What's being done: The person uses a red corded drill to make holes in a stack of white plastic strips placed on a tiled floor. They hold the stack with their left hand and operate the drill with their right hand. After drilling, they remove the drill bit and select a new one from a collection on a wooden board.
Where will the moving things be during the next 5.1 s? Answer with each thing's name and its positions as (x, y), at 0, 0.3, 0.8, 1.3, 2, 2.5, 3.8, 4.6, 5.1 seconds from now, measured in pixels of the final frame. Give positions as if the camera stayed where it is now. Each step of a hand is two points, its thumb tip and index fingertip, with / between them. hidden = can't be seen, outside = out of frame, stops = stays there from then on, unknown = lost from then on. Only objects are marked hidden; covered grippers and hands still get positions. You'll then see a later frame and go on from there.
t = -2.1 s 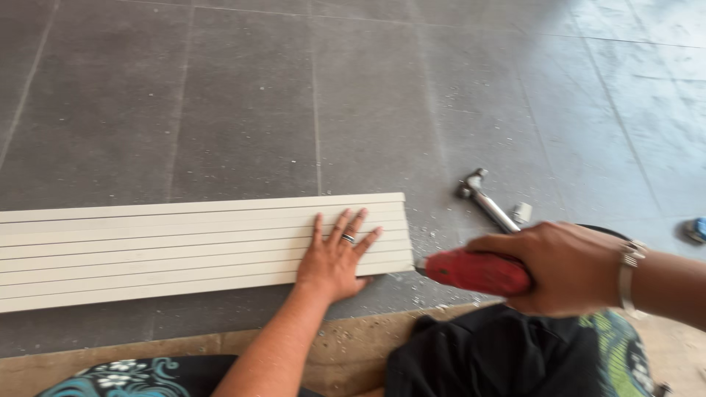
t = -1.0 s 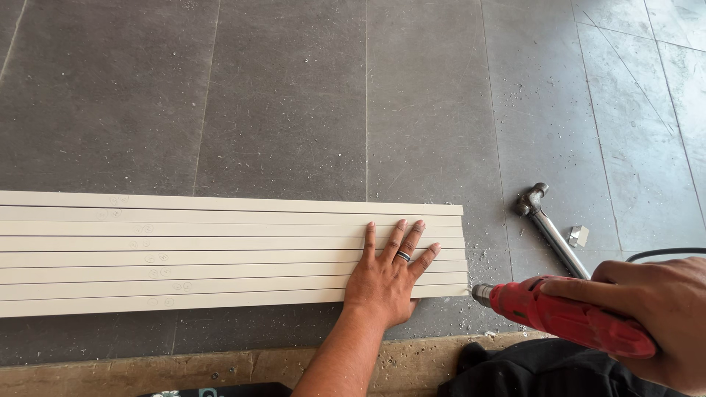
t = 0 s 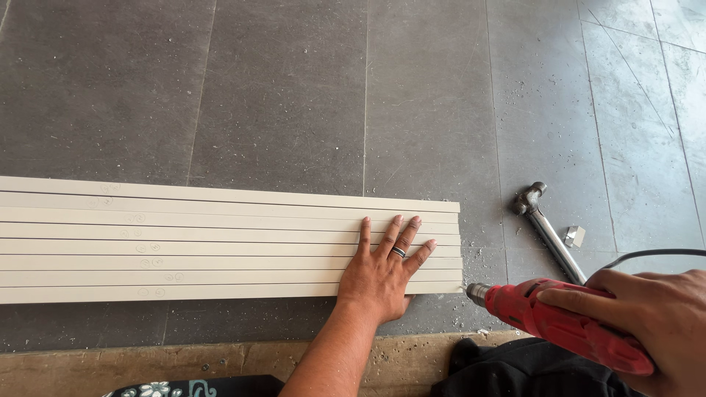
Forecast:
red corded drill: (563, 320) (563, 320) (561, 319) (560, 319) (562, 315) (543, 307) (565, 298) (564, 293) (524, 258)
stack of white plastic strips: (232, 244) (232, 243) (232, 243) (232, 243) (234, 242) (230, 242) (240, 242) (240, 241) (246, 234)
left hand: (412, 295)/(432, 244) (411, 292)/(434, 242) (414, 294)/(433, 242) (406, 288)/(433, 242) (408, 291)/(432, 241) (406, 291)/(431, 241) (407, 295)/(426, 241) (409, 293)/(429, 241) (404, 286)/(421, 231)
right hand: (632, 366)/(547, 291) (632, 370)/(546, 292) (635, 371)/(547, 291) (632, 361)/(543, 292) (630, 352)/(532, 301) (618, 349)/(522, 301) (598, 344)/(556, 269) (597, 337)/(562, 266) (557, 296)/(514, 241)

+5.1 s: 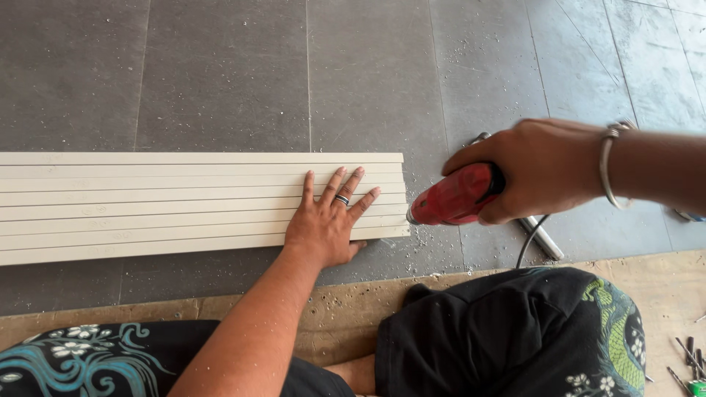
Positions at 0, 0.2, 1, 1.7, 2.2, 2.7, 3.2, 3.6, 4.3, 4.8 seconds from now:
red corded drill: (463, 194) (478, 199) (508, 227) (503, 227) (504, 229) (502, 231) (500, 230) (495, 225) (486, 226) (502, 199)
stack of white plastic strips: (204, 203) (200, 202) (193, 218) (198, 216) stops
left hand: (366, 243)/(378, 189) (367, 243)/(378, 188) (378, 249)/(391, 196) (377, 253)/(388, 197) (374, 252)/(388, 197) (377, 251)/(389, 195) (374, 249)/(389, 195) (374, 247)/(391, 195) (374, 245)/(390, 194) (371, 248)/(384, 194)
right hand: (492, 223)/(455, 181) (516, 214)/(446, 187) (557, 247)/(490, 205) (553, 254)/(488, 206) (555, 261)/(488, 210) (551, 261)/(488, 211) (560, 254)/(485, 214) (554, 244)/(478, 216) (539, 237)/(465, 214) (554, 222)/(480, 184)

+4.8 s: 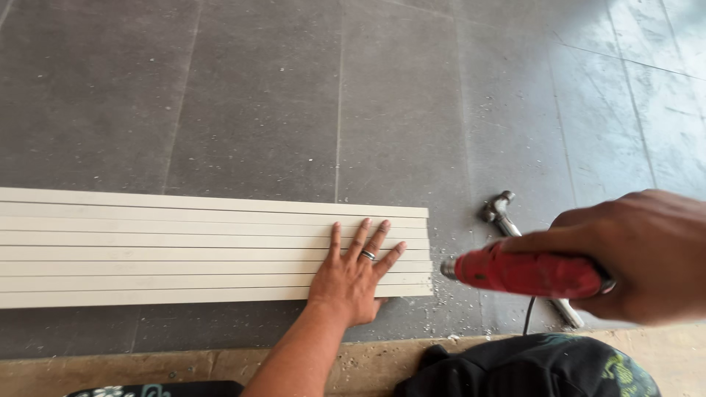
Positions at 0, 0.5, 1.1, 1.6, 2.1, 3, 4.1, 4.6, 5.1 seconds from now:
red corded drill: (529, 272) (533, 283) (530, 282) (530, 282) (532, 281) (551, 268) (545, 263) (538, 262) (533, 262)
left hand: (385, 299)/(402, 244) (381, 304)/(398, 248) (378, 217)/(353, 192) (382, 219)/(361, 200) (383, 219)/(363, 199) (417, 277)/(402, 226) (366, 220)/(345, 193) stops
right hand: (585, 307)/(506, 252) (556, 327)/(521, 256) (554, 323)/(519, 260) (551, 322)/(519, 260) (556, 323)/(528, 262) (552, 289)/(535, 245) (533, 280)/(533, 248) (527, 282)/(524, 250) (524, 285)/(521, 250)

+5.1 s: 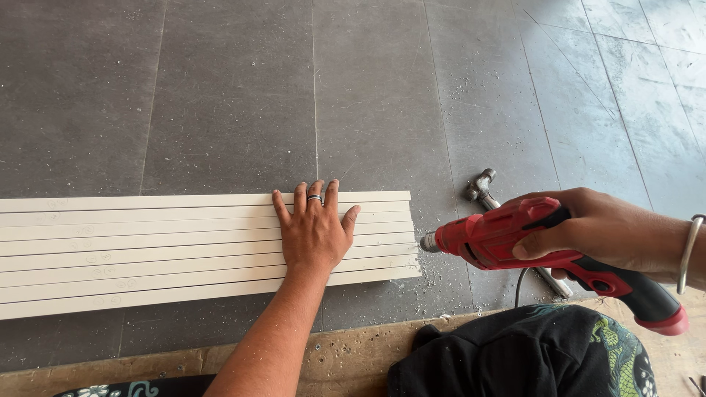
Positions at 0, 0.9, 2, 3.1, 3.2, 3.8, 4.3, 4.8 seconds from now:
red corded drill: (518, 234) (447, 235) (521, 251) (541, 265) (538, 265) (529, 262) (524, 263) (529, 259)
left hand: (356, 209)/(332, 184) (338, 199)/(315, 173) (369, 210)/(347, 185) stops
right hand: (511, 257)/(506, 225) (442, 239)/(449, 225) (557, 284)/(494, 228) (575, 295)/(510, 236) (569, 295)/(510, 237) (574, 285)/(506, 232) (570, 284)/(504, 237) (557, 277)/(503, 230)

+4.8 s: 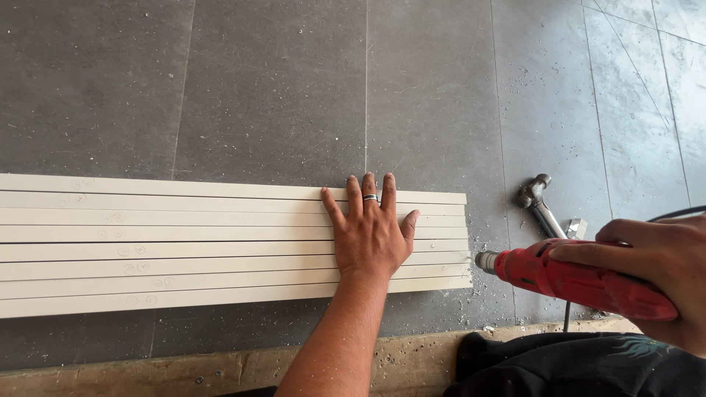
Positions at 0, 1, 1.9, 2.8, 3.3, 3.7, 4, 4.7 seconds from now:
red corded drill: (585, 281) (586, 288) (579, 284) (606, 270) (573, 278) (572, 262) (567, 267) (625, 257)
stack of white plastic strips: (235, 243) (236, 243) (233, 241) (250, 245) stops
left hand: (412, 214)/(386, 177) (412, 213)/(386, 175) (413, 212)/(386, 175) (392, 212)/(365, 177) (390, 213)/(364, 178) (394, 211)/(368, 177) (393, 212)/(368, 178) (388, 212)/(363, 180)
right hand: (616, 304)/(557, 246) (643, 318)/(558, 257) (619, 307)/(545, 263) (637, 316)/(585, 240) (597, 323)/(555, 251) (596, 297)/(562, 239) (592, 305)/(562, 251) (638, 288)/(617, 235)

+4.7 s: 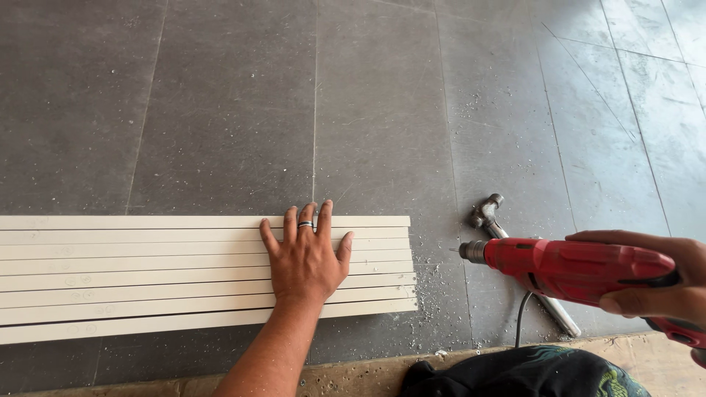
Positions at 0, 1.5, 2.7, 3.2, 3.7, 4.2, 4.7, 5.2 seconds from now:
red corded drill: (579, 272) (517, 284) (497, 238) (495, 238) (494, 238) (493, 235) (495, 236) (497, 244)
left hand: (347, 236)/(323, 205) (348, 221)/(320, 221) (338, 215)/(313, 210) stops
right hand: (590, 304)/(573, 251) (535, 324)/(520, 264) (499, 266)/(490, 225) (499, 268)/(490, 224) (503, 267)/(487, 223) (502, 264)/(490, 222) (501, 268)/(479, 221) (555, 251)/(472, 225)

